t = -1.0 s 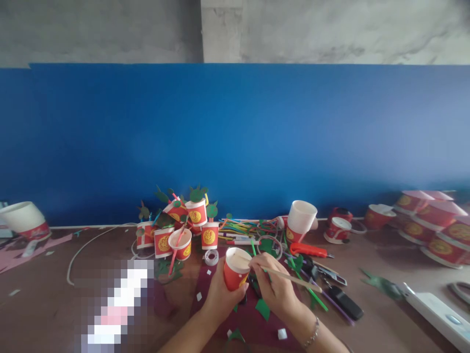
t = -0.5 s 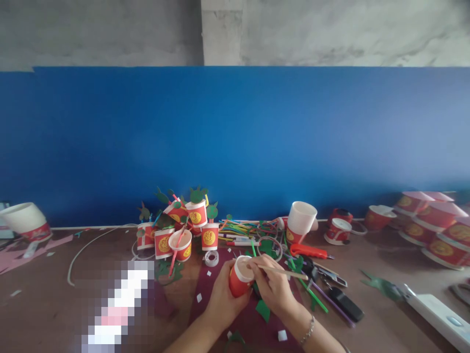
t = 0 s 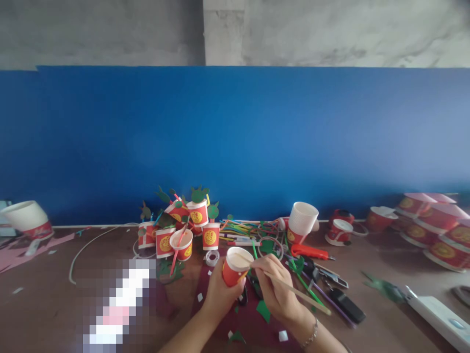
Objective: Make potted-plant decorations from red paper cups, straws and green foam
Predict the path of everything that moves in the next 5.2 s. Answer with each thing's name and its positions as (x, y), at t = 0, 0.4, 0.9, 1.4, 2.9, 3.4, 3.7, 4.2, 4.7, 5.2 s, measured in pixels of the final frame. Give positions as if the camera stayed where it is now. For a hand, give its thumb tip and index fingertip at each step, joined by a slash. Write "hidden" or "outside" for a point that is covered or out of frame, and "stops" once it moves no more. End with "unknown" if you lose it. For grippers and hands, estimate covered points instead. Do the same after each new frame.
red paper cup: (236, 267) (239, 268) (233, 268) (234, 274) stops
wooden chopstick: (286, 285) (260, 288) (288, 292) (290, 279) stops
left hand: (243, 278)/(239, 263) (247, 282)/(240, 260) (245, 278)/(233, 256) (248, 286)/(245, 270) (246, 291)/(244, 267) (245, 292)/(244, 273) stops
right hand: (260, 271)/(252, 272) (256, 271)/(246, 267) (267, 267)/(252, 269) (266, 260)/(265, 282) stops

